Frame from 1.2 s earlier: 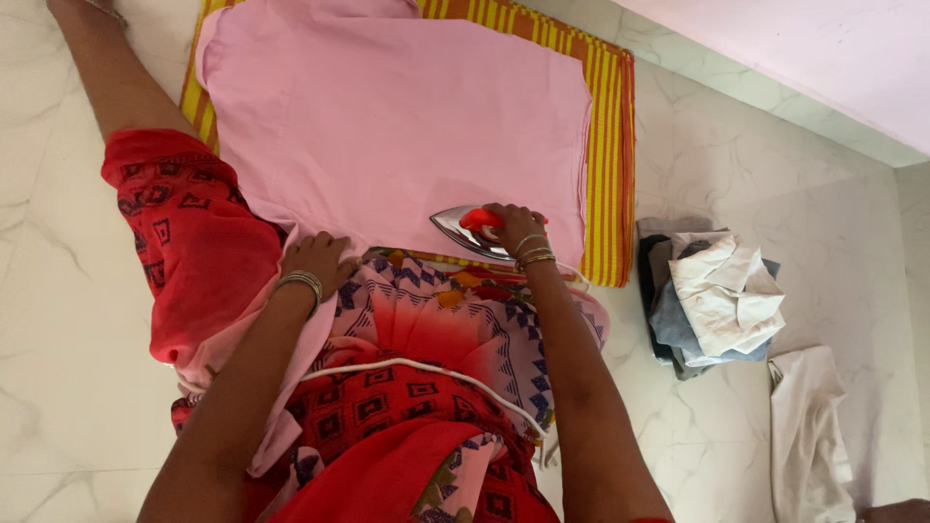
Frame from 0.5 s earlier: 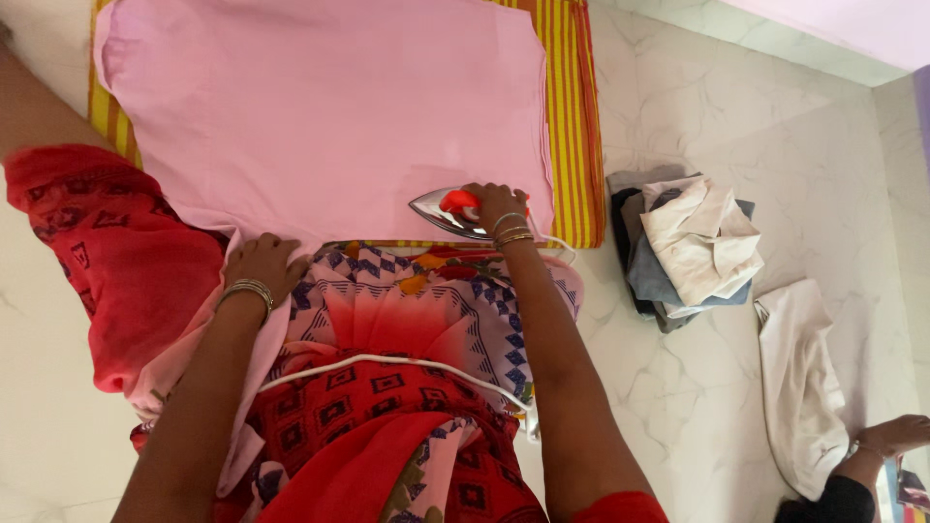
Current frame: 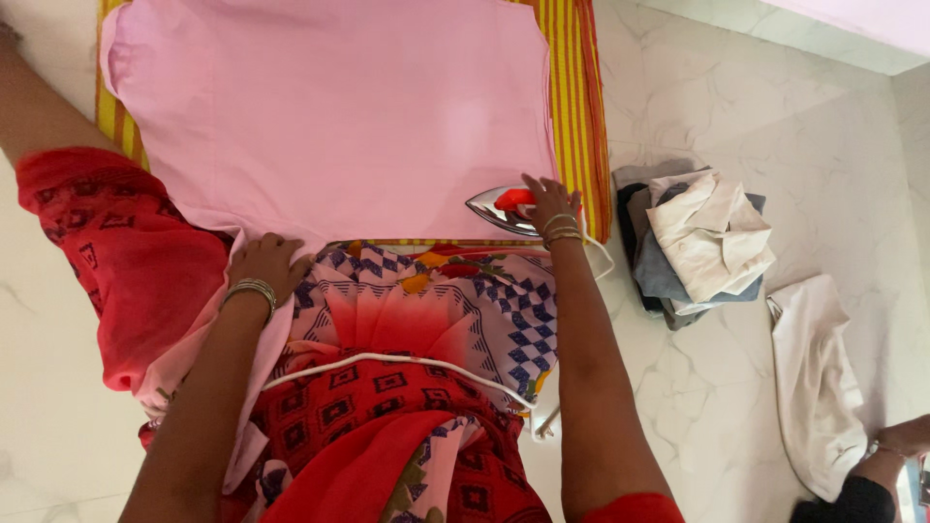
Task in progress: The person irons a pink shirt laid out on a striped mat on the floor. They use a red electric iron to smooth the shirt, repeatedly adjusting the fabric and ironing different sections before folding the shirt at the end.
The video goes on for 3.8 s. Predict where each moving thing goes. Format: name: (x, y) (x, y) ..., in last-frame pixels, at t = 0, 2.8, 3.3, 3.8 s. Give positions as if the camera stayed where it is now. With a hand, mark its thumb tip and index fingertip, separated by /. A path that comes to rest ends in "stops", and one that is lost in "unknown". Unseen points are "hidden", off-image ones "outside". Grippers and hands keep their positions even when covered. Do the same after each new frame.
red electric iron: (513, 209) (512, 214) (515, 219) (493, 209)
right hand: (524, 210)/(528, 171) (546, 215)/(538, 193) (546, 220)/(538, 197) (519, 207)/(510, 185)

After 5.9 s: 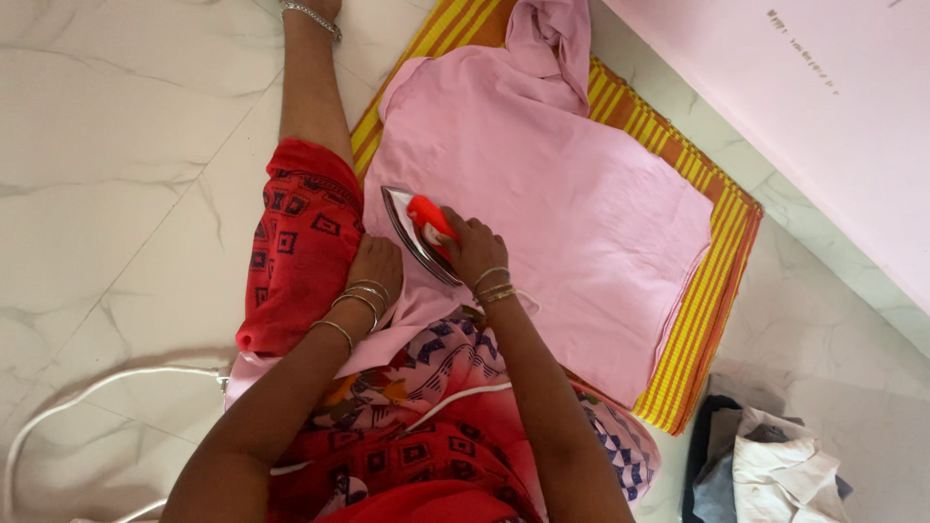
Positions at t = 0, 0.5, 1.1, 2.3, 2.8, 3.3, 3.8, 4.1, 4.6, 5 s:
red electric iron: (424, 232) (417, 202) (461, 217) (541, 240) (560, 273) (574, 295) (586, 284) (590, 294) (633, 309) (660, 331)
left hand: (395, 264)/(388, 245) (390, 263)/(383, 236) (392, 260)/(381, 222) (383, 253)/(377, 223) (383, 256)/(378, 221) (472, 219)/(477, 178) (490, 261)/(494, 216) (493, 327)/(502, 279) stops
right hand: (443, 236)/(445, 206) (435, 209)/(440, 178) (468, 215)/(485, 205) (552, 234)/(569, 236) (572, 271)/(589, 271) (584, 295)/(598, 296) (594, 282)/(609, 286) (601, 295)/(615, 299) (645, 308)/(655, 318) (672, 326)/(683, 342)

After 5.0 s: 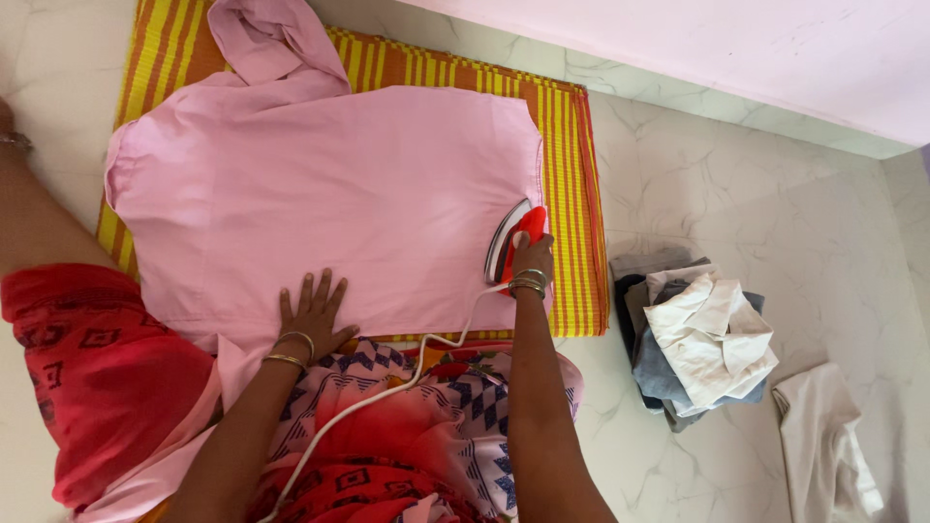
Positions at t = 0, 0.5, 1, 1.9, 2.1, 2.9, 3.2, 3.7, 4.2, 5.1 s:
red electric iron: (516, 243) (530, 243) (558, 252) (574, 274) (575, 285) (578, 309) stops
left hand: (357, 329)/(343, 280) (358, 328)/(344, 280) (359, 327)/(345, 279) (356, 325)/(343, 276) (354, 327)/(341, 276) (338, 337)/(324, 283) (239, 390)/(202, 345) (200, 413)/(188, 410) (174, 402)/(177, 382) (221, 335)/(199, 332)
right hand: (525, 232)/(545, 240) (539, 234)/(560, 240) (564, 243)/(583, 245) (580, 268)/(600, 261) (581, 281)/(600, 273) (510, 329)/(514, 304) (514, 329)/(538, 300) (531, 313)/(534, 311) (551, 306)/(543, 303) (538, 315)/(534, 309)

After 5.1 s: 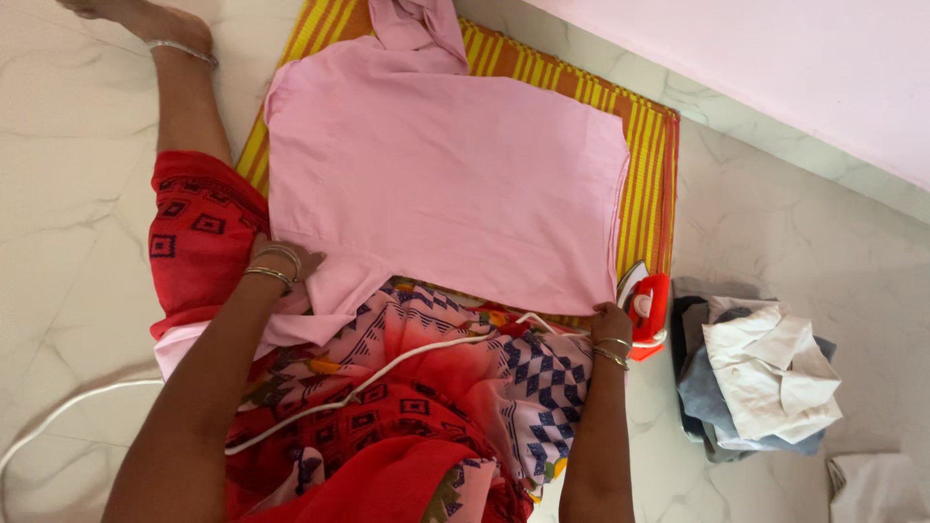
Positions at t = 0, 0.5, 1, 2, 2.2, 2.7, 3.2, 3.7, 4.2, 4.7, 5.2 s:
pink shirt: (439, 186) (433, 187) (431, 173) (430, 167) (430, 164) (428, 165) (428, 165) (440, 173) (439, 171) (432, 160) (432, 164)
left hand: (320, 255)/(301, 251) (360, 282)/(331, 256) (282, 234)/(277, 226) (383, 57)/(381, 50) (395, 82)/(380, 49) (377, 225)/(375, 187) (358, 240)/(353, 199) (291, 197)/(277, 159) (269, 180)/(270, 171) (296, 187)/(302, 181) (295, 188)/(298, 164)
right hand: (600, 309)/(597, 304) (594, 304)/(591, 300) (603, 298)/(602, 298) (596, 226)/(604, 226) (585, 231)/(613, 216) (589, 272)/(590, 251) (594, 275)/(593, 274) (548, 284)/(553, 262) (525, 287)/(531, 265) (396, 234)/(391, 202) (331, 221)/(333, 178)

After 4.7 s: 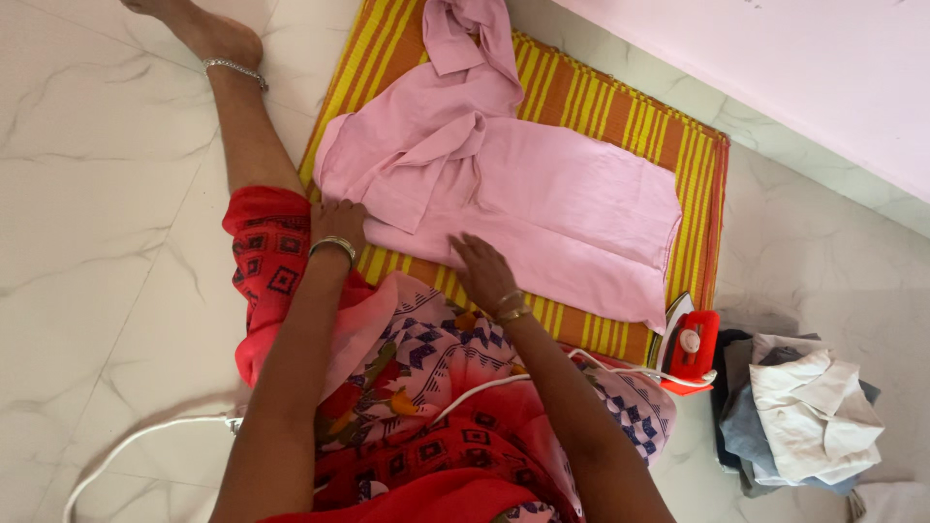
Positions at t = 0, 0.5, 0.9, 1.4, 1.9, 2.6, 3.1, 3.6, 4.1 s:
left hand: (357, 220)/(361, 213) (355, 220)/(358, 196) (361, 213)/(361, 177) (368, 215)/(376, 195) (371, 233)/(374, 205) (373, 238)/(372, 205) (373, 240)/(374, 205) (373, 240)/(374, 205) (375, 247)/(368, 211)
right hand: (456, 272)/(452, 240) (389, 255)/(393, 212) (373, 240)/(362, 204) (440, 211)/(439, 191) (683, 222)/(703, 204) (677, 256)/(686, 252) (678, 276)/(682, 250) (674, 266)/(677, 273) (649, 294)/(660, 280)

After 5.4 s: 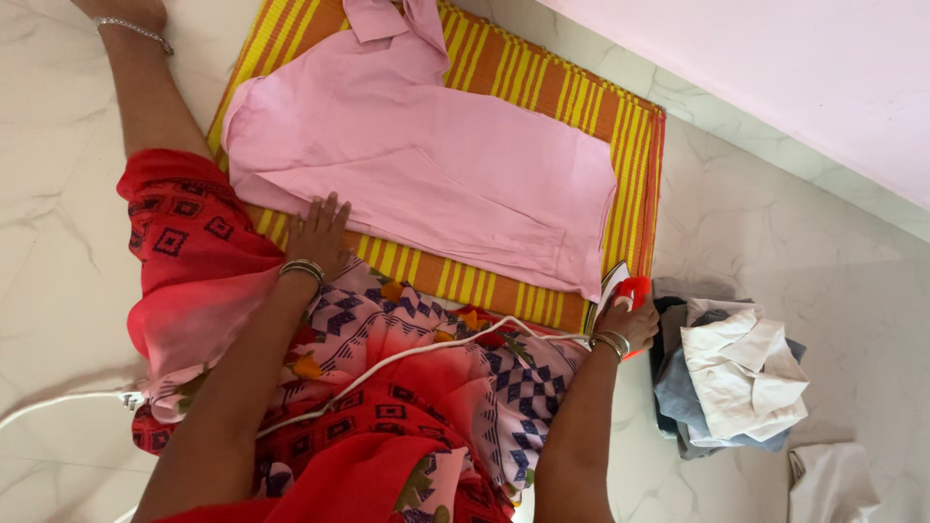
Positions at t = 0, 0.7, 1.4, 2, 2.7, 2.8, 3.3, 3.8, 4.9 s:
red electric iron: (625, 302) (441, 219) (319, 184) (354, 184) (380, 185) (387, 193) (442, 211) (486, 226) (550, 245)
left hand: (347, 250)/(343, 202) (356, 253)/(327, 204) (357, 258)/(329, 208) stops
right hand: (626, 299)/(651, 296) (518, 228)/(532, 195) (361, 193)/(361, 158) (402, 191)/(408, 158) (430, 190)/(446, 163) (437, 195)/(454, 171) (484, 219)/(503, 197) (510, 232)/(533, 213) (554, 253)/(577, 233)

